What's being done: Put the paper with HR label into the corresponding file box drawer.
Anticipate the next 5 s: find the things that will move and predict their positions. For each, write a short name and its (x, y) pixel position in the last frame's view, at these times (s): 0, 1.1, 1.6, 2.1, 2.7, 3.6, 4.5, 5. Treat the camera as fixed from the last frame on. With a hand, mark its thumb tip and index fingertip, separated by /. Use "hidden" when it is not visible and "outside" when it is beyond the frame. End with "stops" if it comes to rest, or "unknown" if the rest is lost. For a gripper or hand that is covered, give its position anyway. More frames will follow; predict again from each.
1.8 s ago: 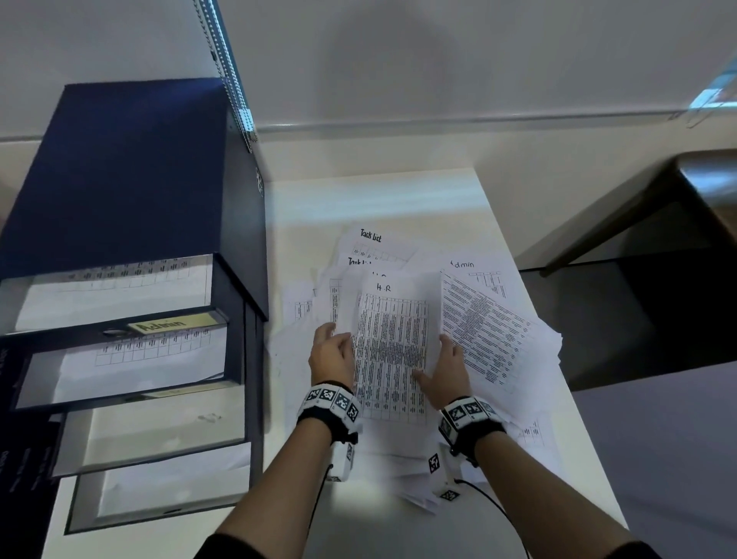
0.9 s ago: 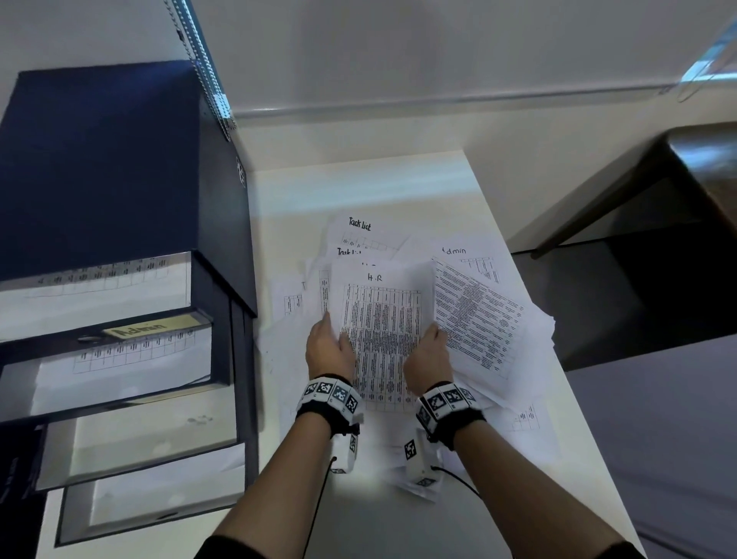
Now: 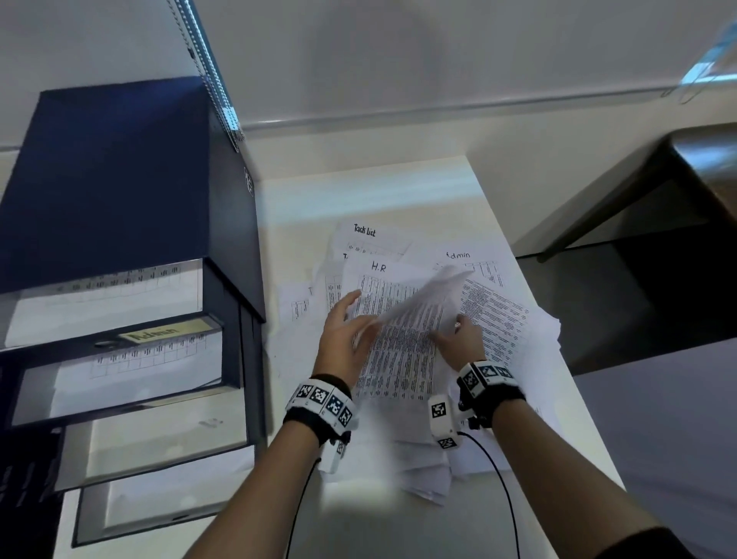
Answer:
printed sheet labelled HR: (409, 337) (235, 342) (119, 431) (144, 367) (132, 370) stops
bunch of sheets labelled HR: (378, 288) (378, 288) (378, 288) (378, 288) (388, 346) (411, 388) (379, 275) (316, 287)
left hand: (376, 323)/(380, 317) (61, 389)/(13, 321) outside (35, 453)/(25, 431) (302, 364)/(314, 345) (364, 335)/(357, 353) (338, 297)/(326, 283) (176, 329)/(183, 303)
right hand: (428, 332)/(453, 320) (276, 343)/(262, 280) (153, 459)/(144, 425) (173, 415)/(167, 407) (409, 359)/(441, 342) (453, 390)/(448, 385) (423, 304)/(437, 277) (354, 315)/(366, 257)

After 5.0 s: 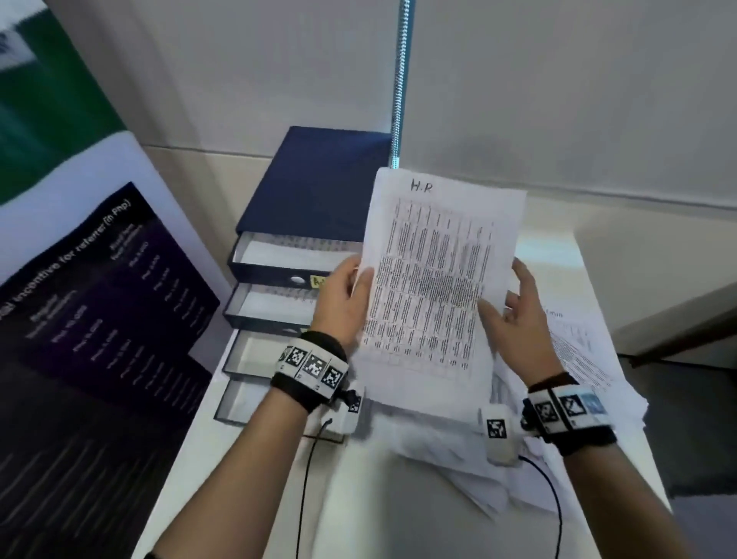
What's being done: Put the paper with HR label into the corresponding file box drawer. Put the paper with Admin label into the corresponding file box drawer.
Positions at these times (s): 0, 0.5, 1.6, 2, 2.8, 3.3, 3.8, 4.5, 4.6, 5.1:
bunch of sheets labelled HR: (435, 290) (282, 365) (287, 314) stops
bunch of sheets labelled Admin: (587, 367) (587, 367) (587, 367) (540, 361) (502, 424) (503, 449) (495, 428) (504, 418) (494, 412) (491, 352)
left hand: (372, 270)/(374, 259) (197, 340)/(208, 323) (353, 312)/(354, 318) (467, 362)/(455, 344) (471, 361)/(445, 362) (452, 379)/(436, 376) (448, 351)/(435, 324) (416, 314)/(415, 311) (425, 323)/(410, 331) (459, 317)/(425, 321)
right hand: (482, 300)/(502, 263) (326, 369)/(313, 347) (469, 350)/(466, 351) (554, 377)/(574, 362) (517, 395)/(542, 392) (511, 442)/(554, 417) (524, 414)/(528, 414) (540, 403)/(538, 406) (532, 393)/(530, 397) (529, 346)/(528, 346)

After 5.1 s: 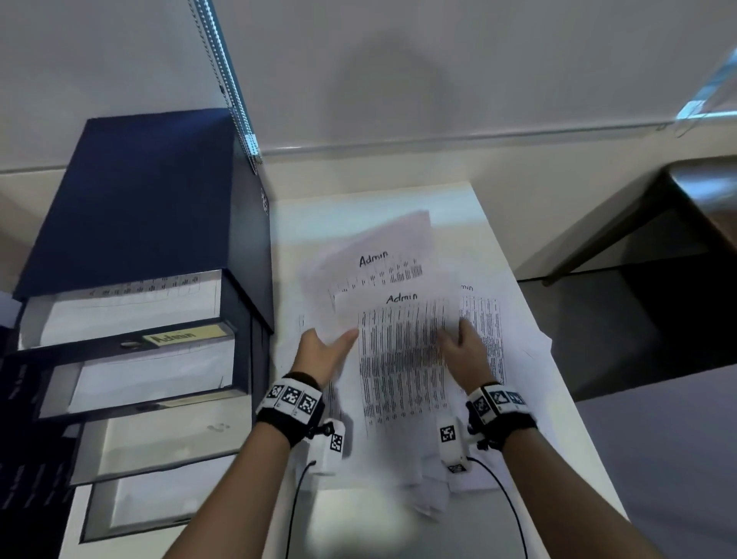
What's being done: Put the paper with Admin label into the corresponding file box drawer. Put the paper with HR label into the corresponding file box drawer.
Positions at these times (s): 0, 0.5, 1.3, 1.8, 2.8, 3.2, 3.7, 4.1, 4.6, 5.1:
bunch of sheets labelled Admin: (400, 352) (404, 333) (404, 319) (414, 314) (140, 436) (80, 469) (57, 380) (133, 315) (123, 311) (123, 311)
printed sheet labelled HR: (365, 401) (365, 401) (365, 401) (365, 401) (365, 401) (365, 401) (365, 401) (365, 401) (361, 374) (375, 407)
left hand: (356, 324)/(327, 332) (317, 295)/(318, 319) (303, 252)/(323, 261) (355, 296)/(350, 292) (13, 396)/(50, 360) outside outside (76, 332)/(81, 329) (195, 282)/(207, 266) (344, 375)/(312, 361)
right hand: (439, 330)/(439, 329) (452, 337)/(460, 320) (455, 326)/(458, 327) (459, 324)/(465, 300) (201, 388)/(225, 322) (169, 391)/(150, 370) (160, 410)/(150, 380) (256, 294)/(252, 297) (403, 360)/(436, 352) (419, 402)/(420, 394)

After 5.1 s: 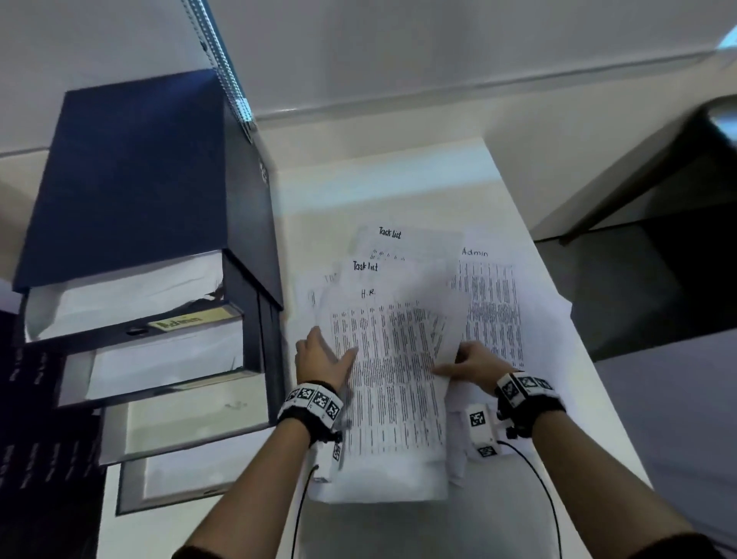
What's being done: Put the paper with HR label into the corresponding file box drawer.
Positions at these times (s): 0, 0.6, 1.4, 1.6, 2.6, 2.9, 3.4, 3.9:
printed sheet labelled HR: (389, 378) (390, 377) (400, 366) (387, 314) (184, 398) (175, 394) (175, 364) (213, 337)
left hand: (357, 349)/(323, 336) (340, 352)/(336, 347) (359, 327)/(363, 322) (322, 280)/(328, 282) (45, 516)/(56, 481) (31, 480)/(43, 444) (53, 428)/(57, 401) (130, 366)/(128, 370)
right hand: (434, 373)/(435, 364) (451, 342)/(455, 340) (435, 335)/(466, 311) (414, 301)/(444, 268) (219, 379)/(193, 370) (190, 456)/(188, 427) (180, 365)/(179, 355) (277, 331)/(280, 331)

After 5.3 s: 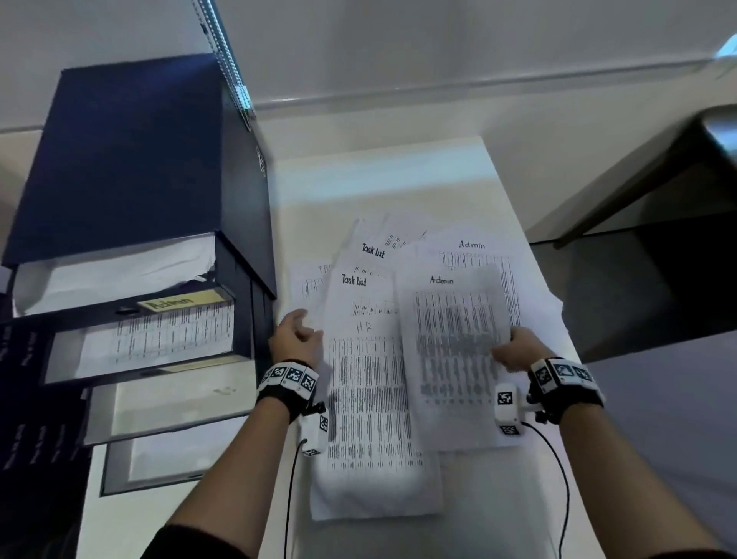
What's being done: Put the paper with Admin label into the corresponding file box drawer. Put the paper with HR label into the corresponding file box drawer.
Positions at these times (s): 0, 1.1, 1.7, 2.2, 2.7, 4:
printed sheet labelled Admin: (455, 354) (288, 324) (129, 353) (110, 327) (113, 277) (128, 272)
printed sheet labelled HR: (371, 409) (371, 409) (371, 409) (371, 409) (371, 409) (368, 321)
left hand: (319, 334)/(314, 320) (215, 331)/(165, 279) outside outside (61, 314)/(65, 304) (325, 329)/(309, 343)
right hand: (498, 354)/(492, 349) (340, 272)/(348, 210) (143, 334)/(162, 331) (163, 273)/(155, 278) (168, 275)/(167, 268) (401, 313)/(399, 316)

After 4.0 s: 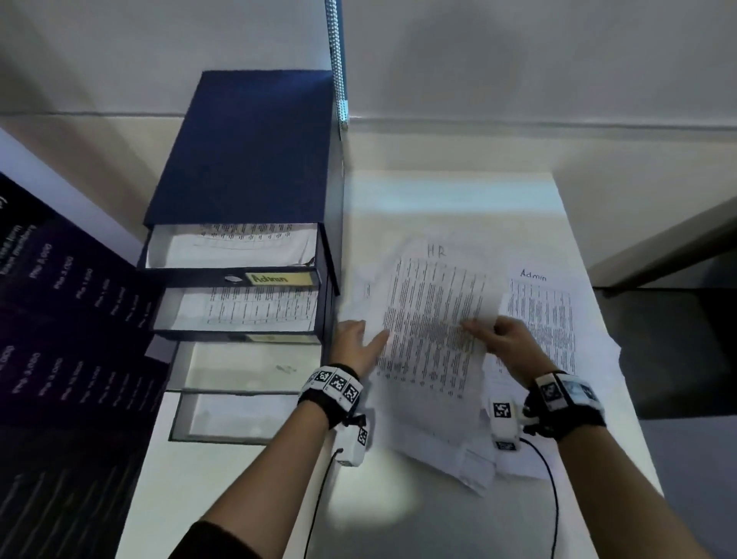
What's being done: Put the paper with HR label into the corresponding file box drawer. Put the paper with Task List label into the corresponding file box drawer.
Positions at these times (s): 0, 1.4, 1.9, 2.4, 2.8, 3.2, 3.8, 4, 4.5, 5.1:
printed sheet labelled HR: (432, 328) (231, 346) (250, 309) stops
bunch of sheets labelled Task List: (429, 300) (429, 300) (429, 300) (435, 368) (447, 373) (468, 363) (482, 381) (474, 380) (468, 377) (493, 310)
left hand: (388, 329)/(368, 340) (173, 337)/(176, 328) (256, 327)/(262, 331) (389, 337)/(383, 327) (384, 333)/(370, 326) (402, 349)/(395, 341) (439, 352)/(418, 350) (421, 359)/(412, 355) (417, 353)/(413, 349) (445, 304)/(443, 272)
right hand: (467, 326)/(462, 328) (297, 373)/(289, 360) (354, 312)/(350, 316) (449, 375)/(487, 355) (472, 376)/(479, 361) (498, 378)/(508, 373) (509, 390)/(523, 376) (498, 391)/(510, 372) (485, 388)/(497, 368) (517, 334)/(521, 321)

